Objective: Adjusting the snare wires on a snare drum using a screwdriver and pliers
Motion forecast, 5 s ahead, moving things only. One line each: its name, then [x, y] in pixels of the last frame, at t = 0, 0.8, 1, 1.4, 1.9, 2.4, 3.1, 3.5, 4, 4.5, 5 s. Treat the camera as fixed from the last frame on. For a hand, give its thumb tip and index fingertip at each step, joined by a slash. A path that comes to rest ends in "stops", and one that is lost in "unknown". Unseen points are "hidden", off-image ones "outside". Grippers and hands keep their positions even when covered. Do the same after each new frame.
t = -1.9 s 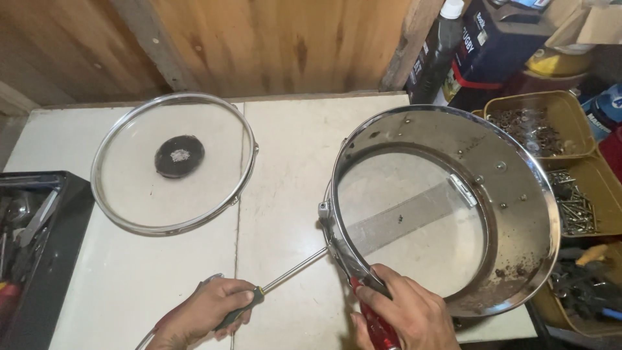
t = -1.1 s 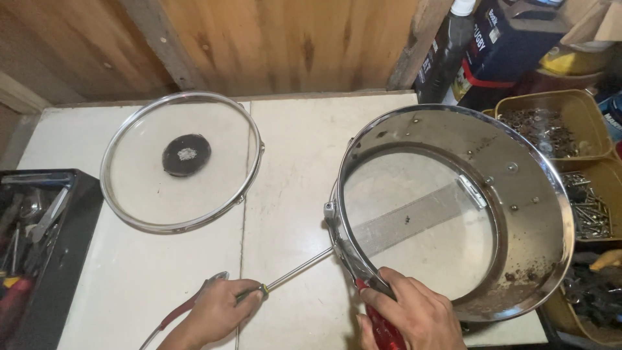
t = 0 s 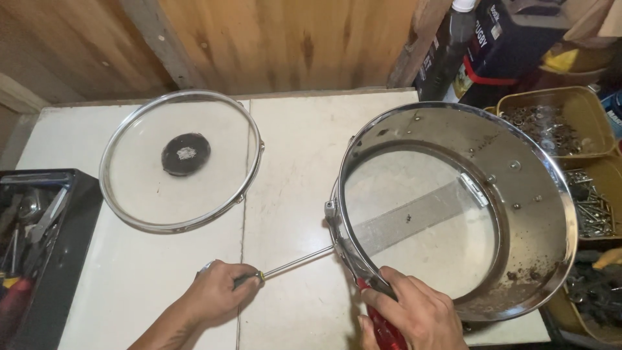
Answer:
chrome snare drum: [448, 214] [448, 214] [449, 213] [449, 213] [444, 207] [446, 208] [446, 206] [443, 198] [404, 211] [353, 217] [357, 221]
green and yellow screwdriver: [268, 274] [268, 269] [269, 269] [269, 267] [269, 275] [270, 273] [270, 269] [254, 272] [200, 288] [187, 290] outside
red-handled screwdriver: [374, 308] [376, 308] [377, 308] [377, 307] [376, 313] [376, 312] [376, 313] [374, 308] outside outside [308, 346]
left hand: [255, 280]/[257, 287] [254, 278]/[246, 289] [255, 279]/[244, 288] [257, 279]/[253, 272] [256, 280]/[254, 291] [258, 280]/[259, 285] [258, 280]/[245, 284] [246, 294]/[232, 289] [193, 316]/[176, 304] [186, 320]/[179, 314] outside
right hand: [366, 315]/[361, 292] [367, 313]/[362, 293] [366, 313]/[363, 294] [367, 311]/[362, 295] [369, 318]/[360, 299] [367, 316]/[363, 298] [366, 316]/[365, 293] [363, 315]/[364, 293] outside/[318, 342] outside [252, 343]/[280, 316]

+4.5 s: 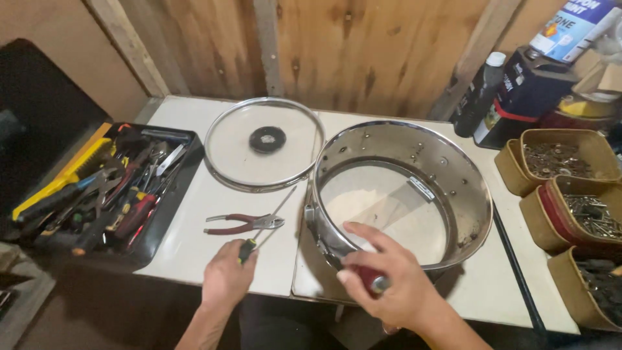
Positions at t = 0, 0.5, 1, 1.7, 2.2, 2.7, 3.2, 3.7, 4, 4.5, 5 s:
chrome snare drum: [397, 202] [400, 205] [400, 205] [400, 205] [400, 205] [400, 205] [406, 202] [406, 202] [406, 201] stops
green and yellow screwdriver: [259, 232] [276, 292] [272, 300] [271, 304] [269, 302] [268, 300] [272, 290] stops
red-handled screwdriver: [362, 272] [406, 179] [335, 183] [349, 174] [348, 177] [341, 191] [333, 204] stops
left hand: [255, 254]/[249, 251] [262, 315]/[263, 300] [253, 326]/[255, 308] [254, 327]/[256, 312] [250, 324]/[253, 310] [248, 312]/[254, 308] [262, 296]/[251, 319] [260, 308]/[256, 298] [251, 310]/[259, 304] [256, 290]/[263, 317] [260, 289]/[263, 317]
right hand: [343, 276]/[341, 268] [377, 170]/[386, 171] [317, 187]/[334, 184] [334, 176]/[353, 182] [333, 179]/[348, 184] [322, 202]/[342, 205] [316, 209]/[344, 214] [314, 208]/[343, 215] [315, 208]/[337, 217] [317, 204]/[340, 216] [319, 204]/[345, 212]

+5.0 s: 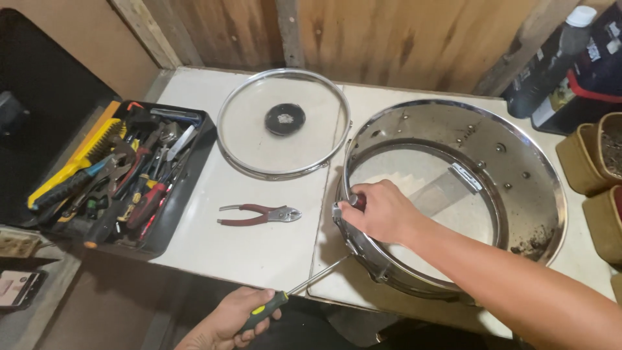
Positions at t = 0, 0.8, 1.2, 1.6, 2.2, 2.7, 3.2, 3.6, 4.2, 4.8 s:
green and yellow screwdriver: [292, 292] [205, 200] stops
red-handled screwdriver: [359, 201] [339, 211] [278, 228] [311, 303] [301, 297] [301, 295] [301, 293] [301, 293] [301, 293] [300, 285]
left hand: [275, 288]/[278, 317] [298, 230]/[328, 225] [276, 234]/[295, 243] [302, 318]/[305, 315] [297, 315]/[294, 298] [296, 312]/[294, 296] [295, 311]/[294, 295] [296, 310]/[294, 295] [296, 286]/[298, 314] [297, 285]/[288, 310]
right hand: [342, 204]/[372, 214] [318, 288]/[326, 279] [321, 229]/[332, 173] [339, 209]/[372, 211] [339, 209]/[369, 212] [340, 210]/[369, 213] [340, 210]/[369, 213] [340, 210]/[369, 213] [340, 204]/[369, 221] [341, 199]/[367, 219]

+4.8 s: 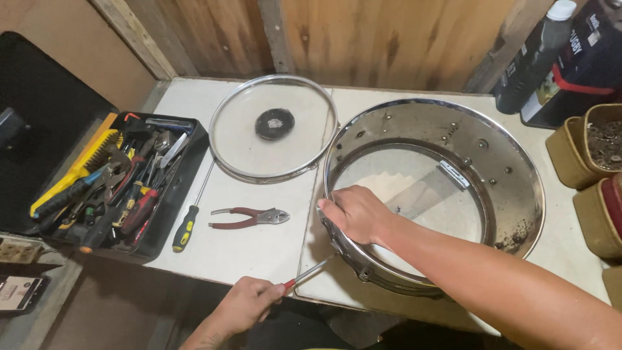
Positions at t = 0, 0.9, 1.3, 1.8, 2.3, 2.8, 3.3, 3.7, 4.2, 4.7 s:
red-handled screwdriver: [288, 285] [285, 284] [287, 283] [290, 286] [291, 286] [294, 301] [295, 303] [293, 299] stops
left hand: [284, 285]/[276, 310] [265, 290]/[275, 298] [278, 279]/[278, 303] [280, 291]/[277, 297] [283, 293]/[266, 306] [289, 299]/[291, 323] [296, 308]/[289, 325] [293, 307]/[283, 316] [292, 306]/[279, 312] [292, 306]/[278, 306]
right hand: [321, 199]/[349, 218] [322, 200]/[350, 217] [323, 198]/[349, 217] [323, 198]/[350, 216] [325, 200]/[351, 218] [323, 215]/[351, 231] stops

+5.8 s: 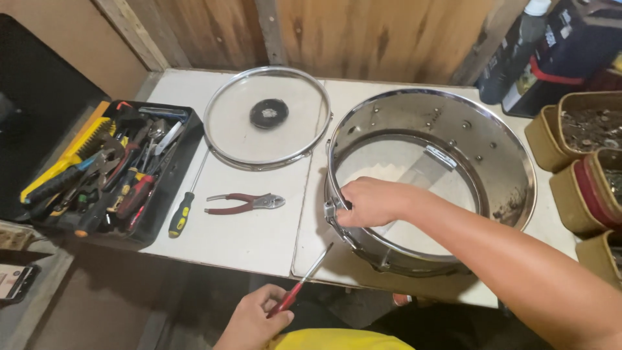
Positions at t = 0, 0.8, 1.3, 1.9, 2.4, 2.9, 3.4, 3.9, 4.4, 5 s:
chrome snare drum: [429, 185] [434, 183] [438, 175] [444, 169] [445, 168] [446, 169] [447, 168] [446, 170] stops
red-handled screwdriver: [294, 290] [318, 296] [318, 289] [318, 288] [318, 288] [322, 284] [316, 283] [318, 279] [320, 275] [316, 271]
left hand: [293, 313]/[289, 304] [311, 304]/[320, 312] [307, 301]/[316, 310] [303, 303]/[312, 309] [302, 305]/[312, 310] [312, 296]/[317, 315] [312, 301]/[305, 300] unknown
right hand: [338, 215]/[360, 212] [328, 172]/[322, 154] [329, 172]/[334, 175] [330, 167]/[329, 173] [331, 167]/[332, 172] [330, 164]/[331, 172] [332, 166]/[331, 170] [336, 163]/[336, 167] stops

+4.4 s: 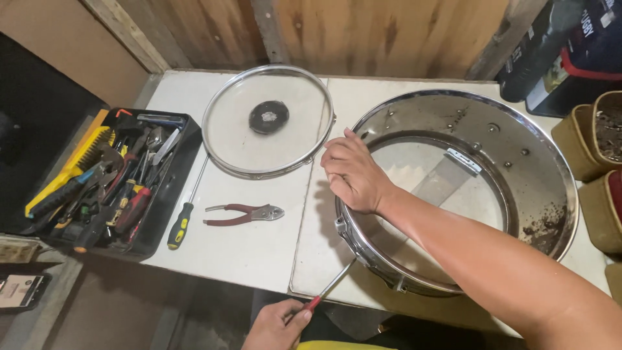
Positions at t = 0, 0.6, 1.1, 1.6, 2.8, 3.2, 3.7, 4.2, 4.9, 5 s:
chrome snare drum: [454, 193] [451, 195] [449, 201] [445, 211] [436, 203] [466, 208] [478, 162] [436, 201] [415, 200] [417, 198]
red-handled screwdriver: [314, 302] [310, 300] [282, 298] [245, 241] [211, 282] stops
left hand: [309, 312]/[311, 320] [307, 307]/[306, 316] [280, 306]/[278, 309] [233, 252]/[230, 236] [304, 237]/[293, 216] [331, 155]/[332, 127] [358, 140]/[348, 137] [319, 141]/[301, 158] [318, 142]/[314, 149] [322, 141]/[319, 149]
right hand: [334, 178]/[335, 183] [336, 176]/[337, 181] [335, 174]/[327, 176] [384, 246]/[388, 216] [516, 126]/[521, 169] outside/[620, 184] outside outside/[609, 175] [548, 123]/[535, 139] [543, 125]/[531, 140]

